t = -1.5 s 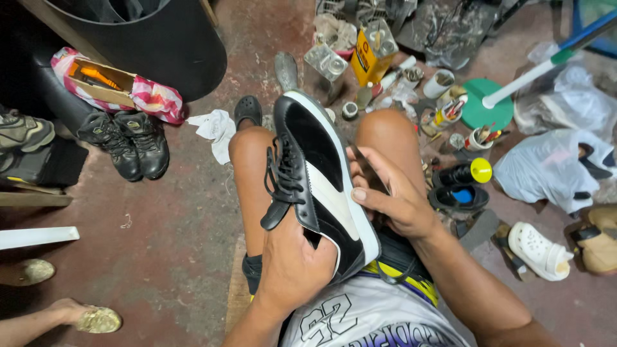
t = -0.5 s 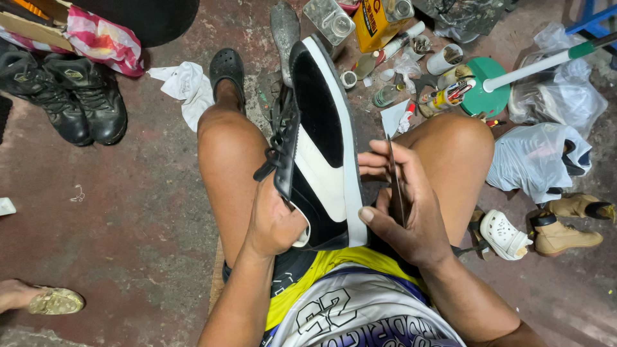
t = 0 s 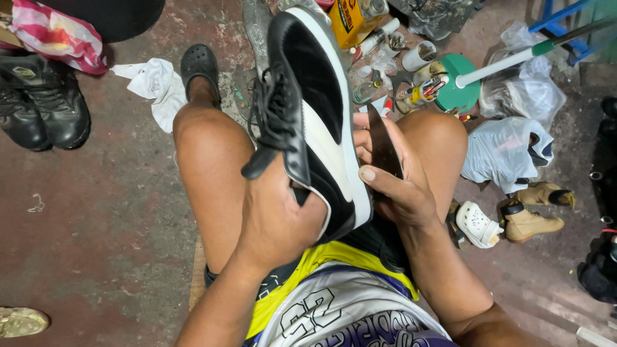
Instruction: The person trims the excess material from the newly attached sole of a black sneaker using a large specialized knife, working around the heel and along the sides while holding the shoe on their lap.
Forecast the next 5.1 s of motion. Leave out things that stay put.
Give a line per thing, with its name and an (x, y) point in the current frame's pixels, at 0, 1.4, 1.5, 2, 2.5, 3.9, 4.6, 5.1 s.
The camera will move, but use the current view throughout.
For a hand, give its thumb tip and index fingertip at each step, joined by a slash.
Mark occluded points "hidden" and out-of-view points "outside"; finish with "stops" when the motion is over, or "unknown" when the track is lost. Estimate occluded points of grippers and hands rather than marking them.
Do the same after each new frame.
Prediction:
black sneaker with white stripe: (310, 130) (313, 164) (310, 165) (310, 158) (334, 146) (323, 137) (318, 137) (329, 144)
large broad-bladed knife: (384, 149) (381, 163) (384, 168) (410, 179) (401, 184) (389, 198) (373, 206) (420, 162)
left hand: (320, 179)/(322, 160) (301, 150)/(322, 133) (299, 150)/(321, 135) (293, 152)/(315, 136) (329, 165)/(339, 138) (313, 162)/(320, 141) (313, 160)/(319, 146) (332, 183)/(324, 176)
right hand: (366, 175)/(355, 120) (358, 192)/(370, 124) (355, 198)/(359, 126) (391, 226)/(373, 137) (401, 181)/(387, 153) (383, 200)/(381, 184) (372, 209)/(375, 193) (426, 145)/(401, 142)

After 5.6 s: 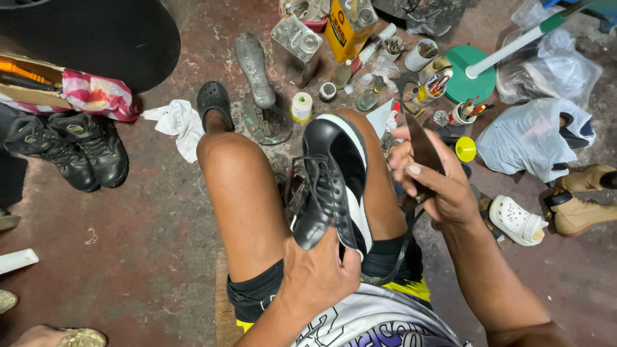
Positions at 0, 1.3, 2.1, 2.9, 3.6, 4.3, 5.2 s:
black sneaker with white stripe: (333, 188) (362, 220) (335, 238) (324, 249) (302, 272) (307, 280) (322, 273)
large broad-bladed knife: (422, 152) (417, 144) (416, 137) (393, 176) (332, 233) (345, 250) (349, 249)
left hand: (346, 245)/(339, 232) (355, 184)/(358, 159) (291, 152)/(321, 153) (267, 157)/(311, 156) (236, 196)/(267, 191) (265, 201)/(286, 198) (277, 194)/(295, 188)
right hand: (410, 166)/(399, 133) (399, 170)/(389, 121) (433, 112)/(418, 118) (375, 164)/(373, 154) (319, 218)/(306, 199) (327, 232)/(320, 217) (332, 231)/(328, 213)

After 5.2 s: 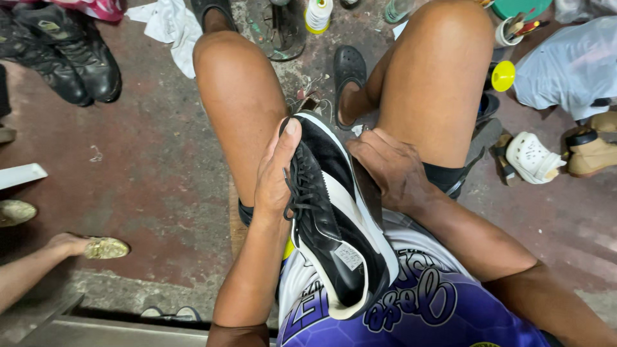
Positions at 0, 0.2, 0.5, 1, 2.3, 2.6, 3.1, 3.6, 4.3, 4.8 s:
black sneaker with white stripe: (335, 214) (335, 221) (341, 228) (357, 238) (366, 231) (368, 232) (371, 231) (365, 227) stops
large broad-bladed knife: (367, 191) (367, 194) (373, 196) (383, 201) (394, 199) (398, 200) (395, 186) (395, 192) (388, 175) (394, 182)
left hand: (289, 124)/(311, 119) (291, 129)/(309, 128) (289, 135)/(309, 132) (313, 144)/(325, 146) (336, 135)/(344, 143) (341, 139)/(349, 143) (342, 136)/(355, 138) stops
right hand: (349, 171)/(347, 150) (349, 171)/(347, 150) (356, 171)/(353, 150) (368, 174)/(365, 156) (378, 173)/(381, 150) (377, 172)/(381, 149) (377, 158)/(381, 137) (370, 170)/(374, 144) (371, 156)/(376, 133) (371, 162)/(375, 137)

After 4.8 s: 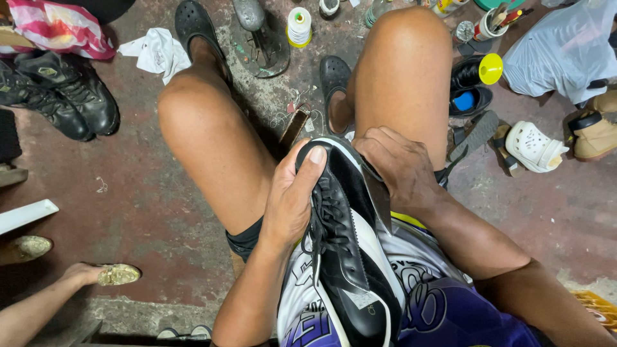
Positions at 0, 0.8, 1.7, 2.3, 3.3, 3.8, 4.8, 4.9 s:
black sneaker with white stripe: (349, 241) (347, 239) (346, 238) (351, 239) (365, 230) (378, 229) (386, 218) (386, 217)
large broad-bladed knife: (378, 195) (375, 195) (374, 172) (381, 187) (404, 166) (421, 183) (438, 170) (436, 172)
left hand: (318, 152)/(334, 156) (316, 149)/(333, 157) (309, 156)/(333, 150) (324, 156)/(339, 146) (346, 144)/(366, 137) (372, 150)/(387, 145) (386, 137)/(392, 127) (390, 136)/(394, 126)
right hand: (353, 176)/(354, 152) (354, 179)/(354, 159) (355, 161)/(351, 141) (358, 171)/(354, 144) (391, 153)/(395, 129) (403, 160)/(405, 130) (418, 151)/(425, 125) (419, 144)/(424, 120)

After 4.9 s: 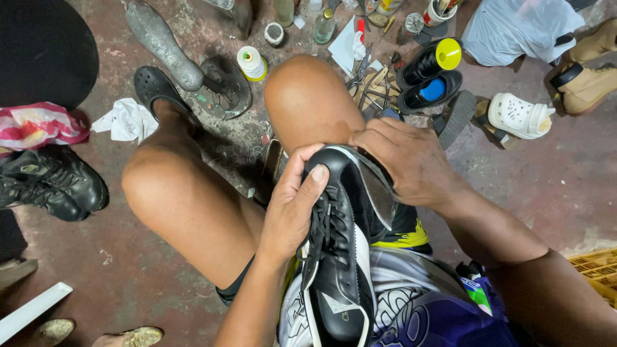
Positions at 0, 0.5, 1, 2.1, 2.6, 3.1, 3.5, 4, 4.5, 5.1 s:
black sneaker with white stripe: (340, 246) (344, 247) (373, 262) (326, 253) (315, 254) (317, 256) (313, 258) (326, 268) (326, 271) (325, 262)
large broad-bladed knife: (378, 191) (380, 190) (375, 155) (399, 170) (387, 178) (427, 133) (403, 140) (385, 186) (366, 207) (348, 201)
left hand: (323, 169)/(331, 153) (331, 175)/(336, 155) (379, 197)/(385, 175) (297, 185)/(320, 161) (263, 179)/(294, 164) (253, 181)/(282, 162) (250, 185)/(271, 153) (296, 183)/(296, 169) (300, 187)/(311, 172) (289, 178)/(302, 171)
right hand: (356, 167)/(353, 143) (365, 168)/(357, 146) (362, 153)/(363, 129) (363, 219)/(341, 164) (352, 195)/(341, 176) (413, 95)/(397, 87) (398, 128)/(407, 132) (386, 182)/(391, 182) (359, 190)/(374, 195) (340, 188)/(354, 193)

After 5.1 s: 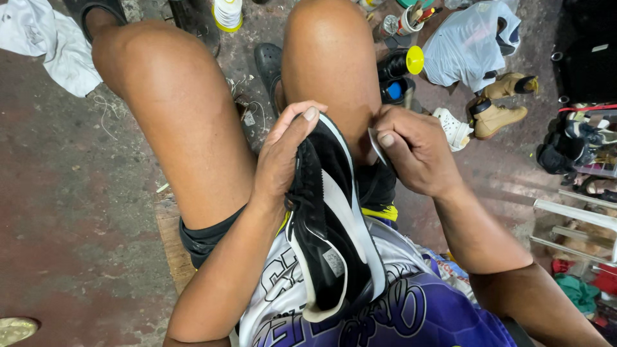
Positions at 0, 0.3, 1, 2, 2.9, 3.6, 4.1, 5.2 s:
black sneaker with white stripe: (334, 214) (331, 216) (338, 220) stops
large broad-bladed knife: (379, 147) (365, 155) (362, 156) (360, 163) (362, 170) (364, 178) stops
left hand: (311, 114)/(323, 111) (308, 112)/(321, 111) (314, 111)/(330, 107) (312, 127)/(325, 123) (310, 133)/(323, 129) (313, 132)/(326, 130) (316, 134)/(327, 134) (311, 131)/(324, 130)
right hand: (379, 131)/(382, 142) (358, 140)/(380, 142) (350, 149)/(381, 146) (352, 161)/(374, 151) (356, 169)/(377, 158) (359, 180)/(381, 166) (354, 172)/(374, 163) (358, 175)/(379, 165)

